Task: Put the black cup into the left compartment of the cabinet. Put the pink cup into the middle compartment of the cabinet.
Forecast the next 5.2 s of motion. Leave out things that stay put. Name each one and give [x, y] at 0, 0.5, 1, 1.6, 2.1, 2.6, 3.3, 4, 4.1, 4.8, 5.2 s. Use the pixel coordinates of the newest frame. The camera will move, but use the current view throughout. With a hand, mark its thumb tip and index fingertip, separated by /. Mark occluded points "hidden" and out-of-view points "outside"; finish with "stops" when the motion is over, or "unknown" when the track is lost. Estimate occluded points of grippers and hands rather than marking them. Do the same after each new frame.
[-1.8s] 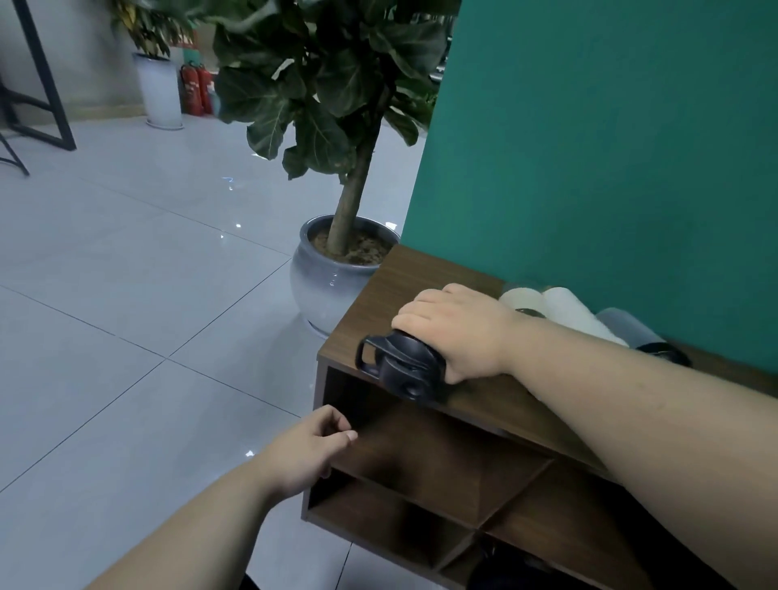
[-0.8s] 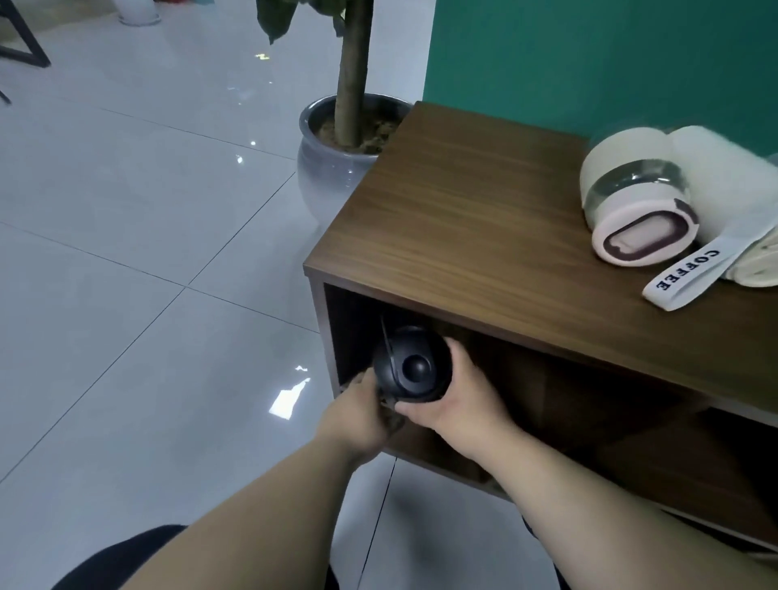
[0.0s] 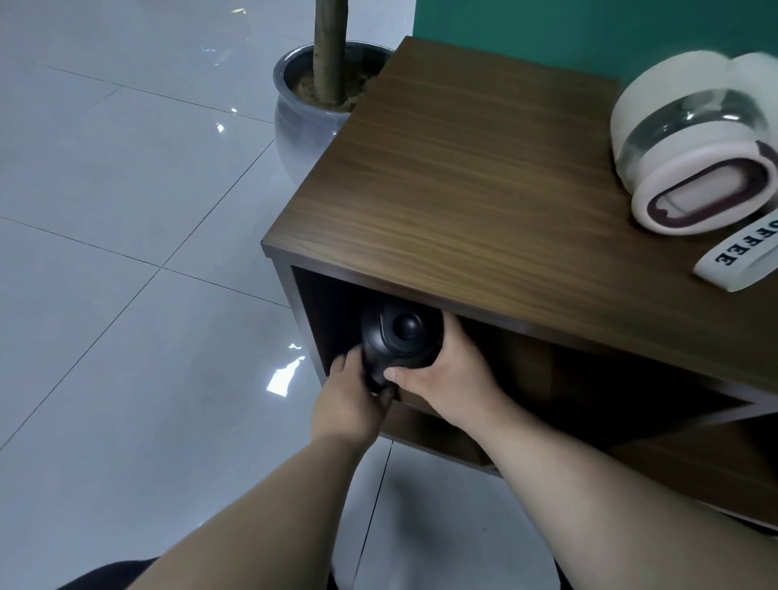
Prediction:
pink-lidded glass cup: [693, 140] [693, 140] [693, 140] [693, 140] [714, 125] [674, 118] [599, 548] [497, 387] [499, 381] [510, 381] [510, 382]
left hand: [389, 386]/[370, 357] [372, 386]/[359, 358] [376, 386]/[363, 361] [415, 419]/[402, 420] [531, 433]/[527, 432] [554, 456]/[539, 452] [490, 559]/[492, 487] [491, 433]/[466, 385] [494, 429]/[466, 378] [494, 425]/[461, 359] [486, 429]/[449, 355]
right hand: [387, 378]/[409, 321] [371, 378]/[429, 325] [372, 388]/[430, 338] [479, 443]/[444, 390] [749, 153]/outside [653, 164]/[766, 124] outside/[600, 419] [486, 395]/[522, 344] [488, 386]/[524, 343] [490, 390]/[545, 348] [483, 392]/[552, 355]

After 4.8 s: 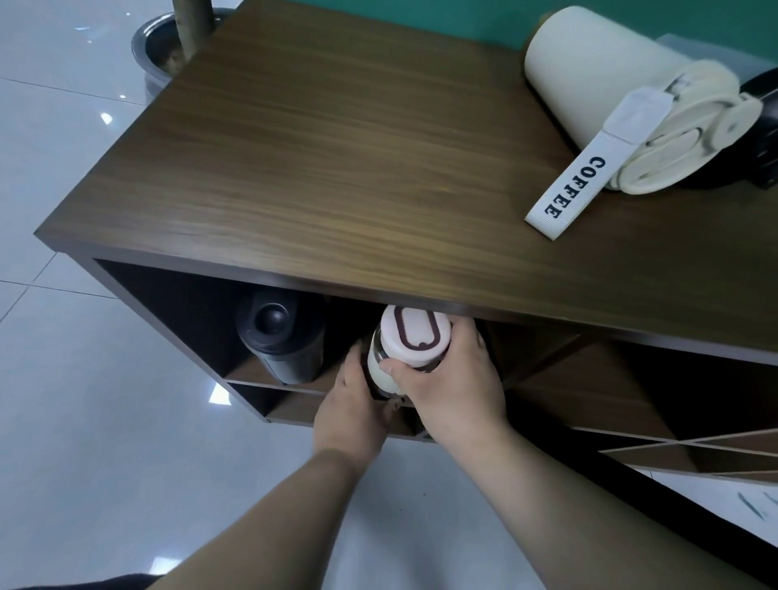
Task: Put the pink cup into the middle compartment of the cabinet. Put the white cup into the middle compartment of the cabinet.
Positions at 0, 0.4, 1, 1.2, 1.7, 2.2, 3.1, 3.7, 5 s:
white tumbler with COFFEE strap: [635, 100] [635, 100] [635, 100] [635, 100] [619, 94] [599, 91] [596, 435] [553, 373] [564, 375]
left hand: [400, 396]/[363, 336] [395, 401]/[352, 335] [404, 412]/[340, 358] [433, 452]/[403, 402] [515, 419]/[510, 396] [505, 411]/[499, 401] [586, 531]/[545, 440] [578, 405]/[539, 372] [544, 408]/[514, 382]
right hand: [379, 363]/[432, 313] [373, 366]/[439, 319] [418, 416]/[473, 324] [491, 484]/[477, 368] [724, 97]/[750, 156] [655, 52]/[659, 141] [674, 495]/[676, 346] [586, 386]/[594, 348] [591, 395]/[610, 332]

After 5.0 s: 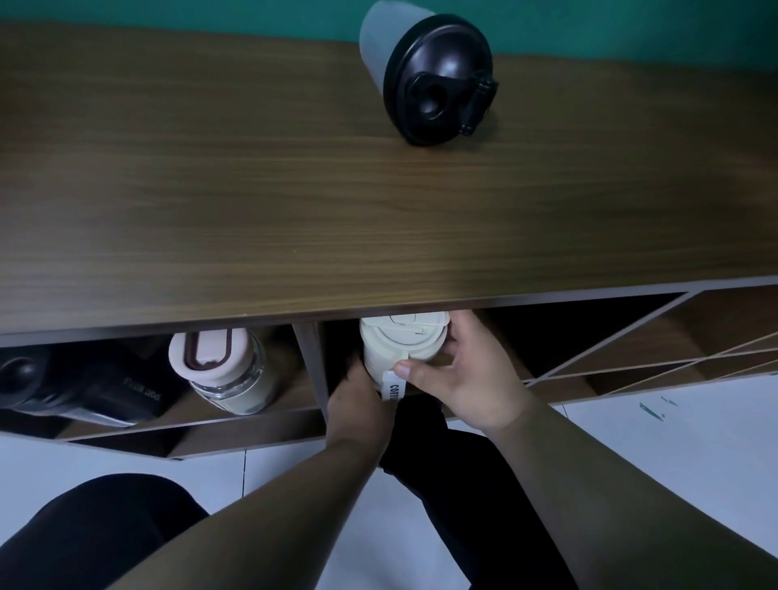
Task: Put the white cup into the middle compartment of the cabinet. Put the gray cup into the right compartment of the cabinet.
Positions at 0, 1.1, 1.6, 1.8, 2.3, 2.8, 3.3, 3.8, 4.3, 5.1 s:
translucent gray shaker with black lid: [424, 69] [424, 69] [401, 55] [410, 57] [579, 280] [526, 370] [504, 349] [505, 345] [517, 343] [517, 340]
left hand: [398, 383]/[373, 364] [332, 397]/[326, 378] [368, 379]/[364, 384] [380, 390]/[382, 394] [443, 466]/[450, 431] [509, 423]/[498, 360] [486, 385]/[455, 349] [490, 389]/[452, 358] [514, 391]/[460, 340] [509, 376]/[488, 334]
right hand: [393, 367]/[415, 300] [438, 154]/[499, 96] [378, 30]/[500, 70] [387, 57]/[507, 57] [715, 347]/[675, 167] [534, 409]/[531, 304] [505, 371]/[507, 294] [507, 359]/[515, 304] [507, 368]/[529, 294] [503, 356]/[516, 311]

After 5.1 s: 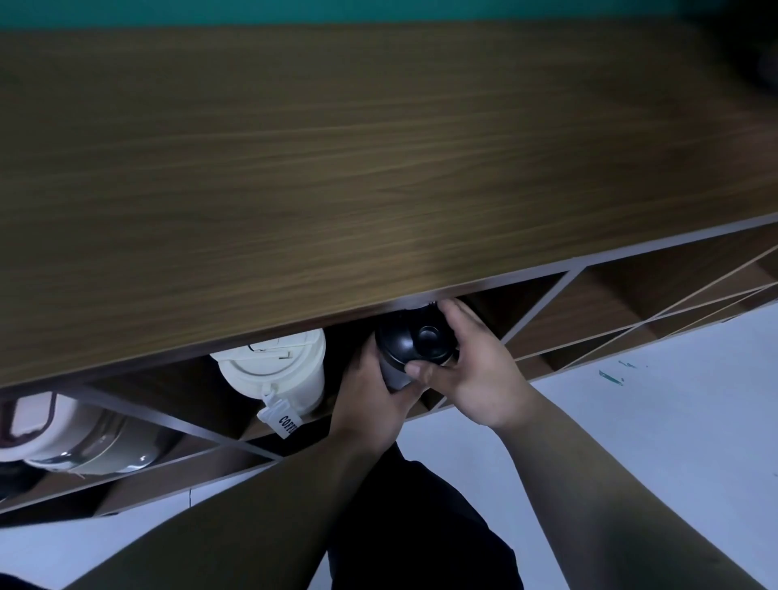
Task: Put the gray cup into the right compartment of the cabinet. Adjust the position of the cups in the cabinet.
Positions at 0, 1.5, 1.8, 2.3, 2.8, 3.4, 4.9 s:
white tumbler with COFFEE strap: [275, 371] [276, 368] [273, 368] [266, 373] [270, 372] [267, 379] [265, 390]
translucent gray shaker with black lid: [412, 346] [443, 339] stops
left hand: [427, 379]/[402, 335] [311, 408]/[261, 357] [304, 402]/[265, 355] [298, 397]/[293, 378] [301, 397]/[295, 371] [309, 415]/[287, 364] [101, 468]/[68, 406]
right hand: [404, 364]/[423, 308] [273, 385]/[266, 350] [261, 397]/[282, 340] [210, 402]/[293, 348] [209, 408]/[290, 344] [233, 426]/[276, 333] outside/[55, 373]

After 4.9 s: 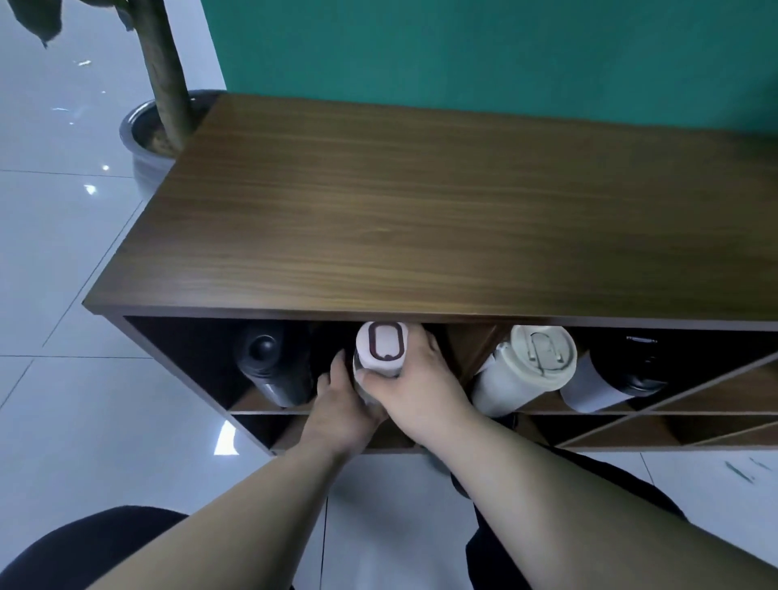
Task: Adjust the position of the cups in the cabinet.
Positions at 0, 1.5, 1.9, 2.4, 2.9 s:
left hand: [393, 396]/[348, 350] [299, 436]/[275, 415] [294, 402]/[252, 369] [294, 385]/[260, 369] [290, 392]/[267, 367]
right hand: [360, 369]/[393, 322] [269, 401]/[297, 309] [258, 384]/[291, 319] [274, 374]/[294, 313] [271, 381]/[299, 316]

